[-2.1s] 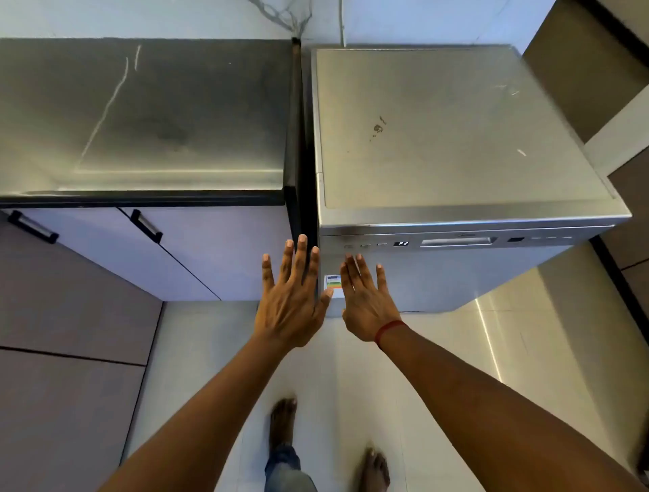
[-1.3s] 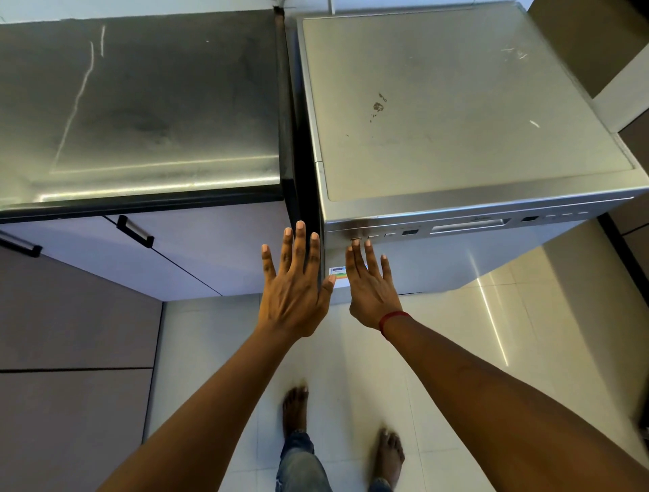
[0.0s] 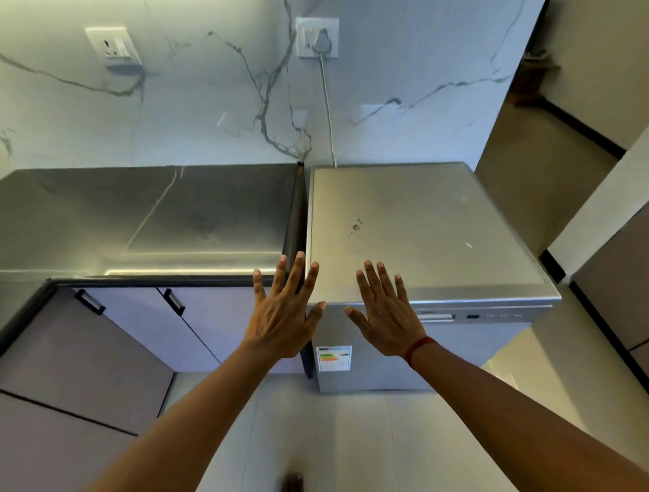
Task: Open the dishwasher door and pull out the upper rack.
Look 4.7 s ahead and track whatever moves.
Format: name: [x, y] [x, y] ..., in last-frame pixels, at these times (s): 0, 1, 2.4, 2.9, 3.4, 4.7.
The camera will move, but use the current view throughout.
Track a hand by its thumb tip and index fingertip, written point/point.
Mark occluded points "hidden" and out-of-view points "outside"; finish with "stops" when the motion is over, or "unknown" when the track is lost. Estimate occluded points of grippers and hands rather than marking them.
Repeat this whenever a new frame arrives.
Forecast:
left hand: [321, 299]/[310, 258] [287, 171]/[278, 142] [274, 103]/[264, 78] [279, 103]/[269, 78] [295, 149]/[292, 129] [405, 307]/[405, 304]
right hand: [349, 303]/[362, 267] [309, 160]/[322, 135] [299, 70]/[304, 35] [305, 92]/[302, 62] [320, 143]/[317, 121] [437, 321]/[432, 312]

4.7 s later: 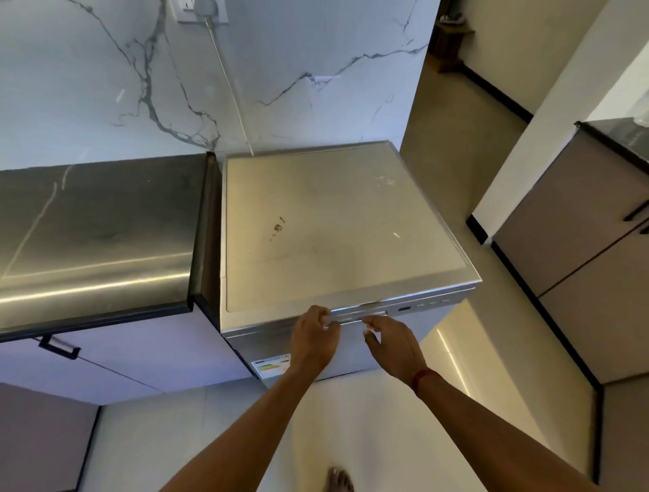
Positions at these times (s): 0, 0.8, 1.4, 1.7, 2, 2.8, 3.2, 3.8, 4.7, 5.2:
silver dishwasher door: [350, 340] [350, 340] [352, 334] [352, 335] [354, 341] [355, 343] [361, 353] [366, 360] [371, 409] [373, 434]
left hand: [331, 324]/[332, 320] [345, 316]/[353, 322] [347, 311]/[353, 313] [348, 308]/[349, 314] [350, 317]/[348, 329] [325, 351]/[307, 330] [332, 394]/[311, 362] [316, 417]/[301, 373] outside/[320, 478] outside
right hand: [366, 332]/[362, 320] [376, 321]/[370, 325] [375, 306]/[362, 308] [374, 304]/[363, 308] [371, 314]/[367, 321] [379, 333]/[398, 310] [387, 364]/[407, 337] [401, 396]/[406, 356] outside/[435, 444] outside

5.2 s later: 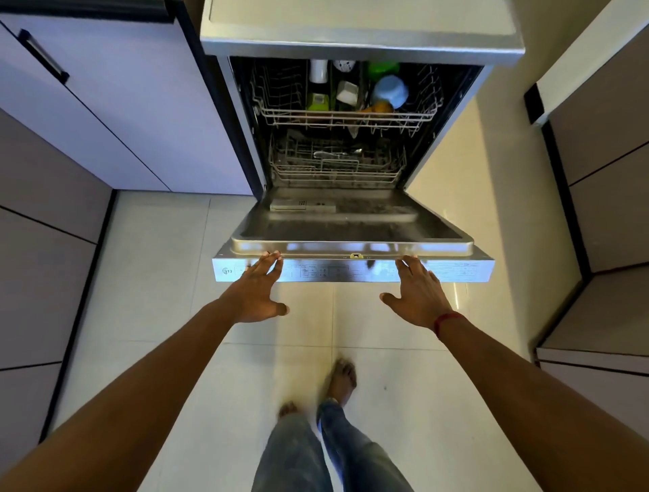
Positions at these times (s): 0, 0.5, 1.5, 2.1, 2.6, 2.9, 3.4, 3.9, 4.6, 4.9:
silver dishwasher door: [350, 228] [347, 243] [342, 266] [341, 271] [336, 276] stops
grey wire upper dish rack: [345, 96] [345, 96] [345, 96] [345, 96] [345, 96] [345, 96] [345, 96] [345, 96] [317, 121] [316, 125]
left hand: [290, 305]/[280, 253] [288, 342]/[280, 292] [292, 383]/[288, 351] [288, 371]/[282, 338] [267, 315]/[262, 274] [277, 254]/[275, 222] [281, 169]/[277, 150] [284, 129]/[281, 114] [280, 116]/[276, 113] [278, 129]/[278, 110]
right hand: [382, 294]/[398, 260] [378, 326]/[389, 295] [362, 371]/[371, 345] [358, 376]/[371, 343] [338, 319]/[358, 285] [336, 260]/[353, 238] [330, 180]/[347, 165] [325, 154]/[345, 132] [314, 132]/[328, 108] [315, 135]/[328, 107]

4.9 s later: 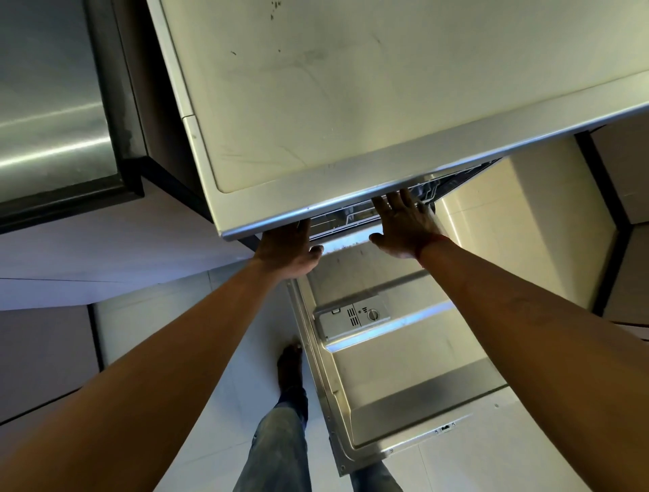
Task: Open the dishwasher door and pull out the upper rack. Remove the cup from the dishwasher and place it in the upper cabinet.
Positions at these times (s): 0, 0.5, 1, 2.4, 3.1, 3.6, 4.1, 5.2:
grey wire upper dish rack: [360, 210] [379, 197] [396, 206] [417, 234] [422, 257] [426, 256] [431, 271] [437, 287]
left hand: [323, 245]/[307, 210] [336, 273]/[319, 225] [344, 333]/[332, 281] [372, 407]/[358, 347] [377, 448]/[365, 386] [384, 469]/[371, 402] [388, 490]/[376, 422] [391, 473]/[380, 400]
right hand: [372, 234]/[375, 187] [384, 251]/[385, 205] [398, 308]/[402, 261] [423, 377]/[426, 323] [451, 414]/[438, 361] [457, 431]/[445, 375] [465, 449]/[450, 396] [446, 451]/[451, 393]

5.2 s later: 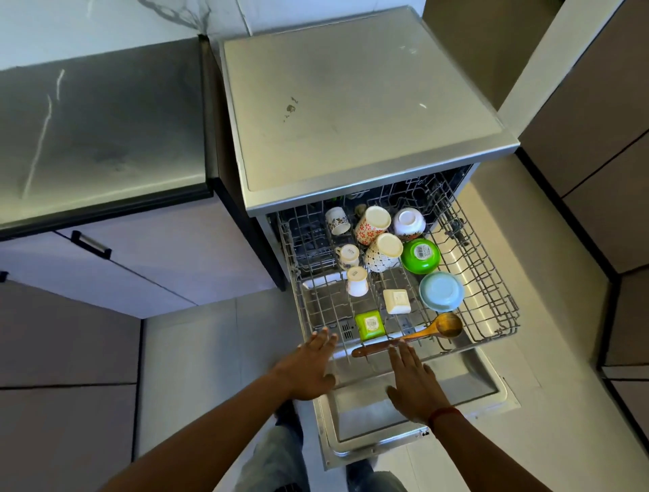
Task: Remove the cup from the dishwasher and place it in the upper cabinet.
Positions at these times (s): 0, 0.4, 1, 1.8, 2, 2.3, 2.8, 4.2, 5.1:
left hand: [336, 373]/[335, 329] [317, 341]/[321, 300] [294, 294]/[304, 264] [325, 265]/[329, 235] [328, 256]/[334, 228] [335, 255]/[341, 229] [362, 231]/[369, 210] [371, 231]/[381, 205] [268, 212]/[278, 156]
right hand: [387, 382]/[391, 340] [357, 362]/[375, 325] [323, 348]/[348, 320] [341, 295]/[361, 277] [343, 286]/[362, 271] [344, 278]/[362, 266] [371, 255]/[402, 247] [369, 256]/[405, 247] [300, 212]/[320, 173]

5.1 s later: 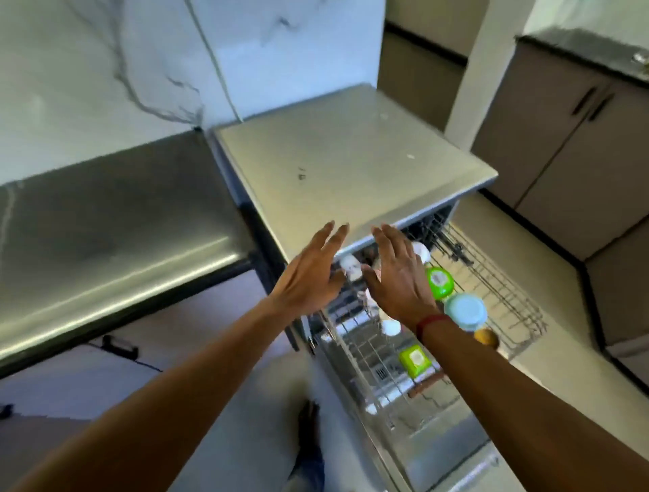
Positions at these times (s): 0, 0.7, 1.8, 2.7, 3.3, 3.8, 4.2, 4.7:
left hand: [340, 269]/[344, 218] outside outside unknown
right hand: [366, 264]/[377, 226] outside outside outside unknown

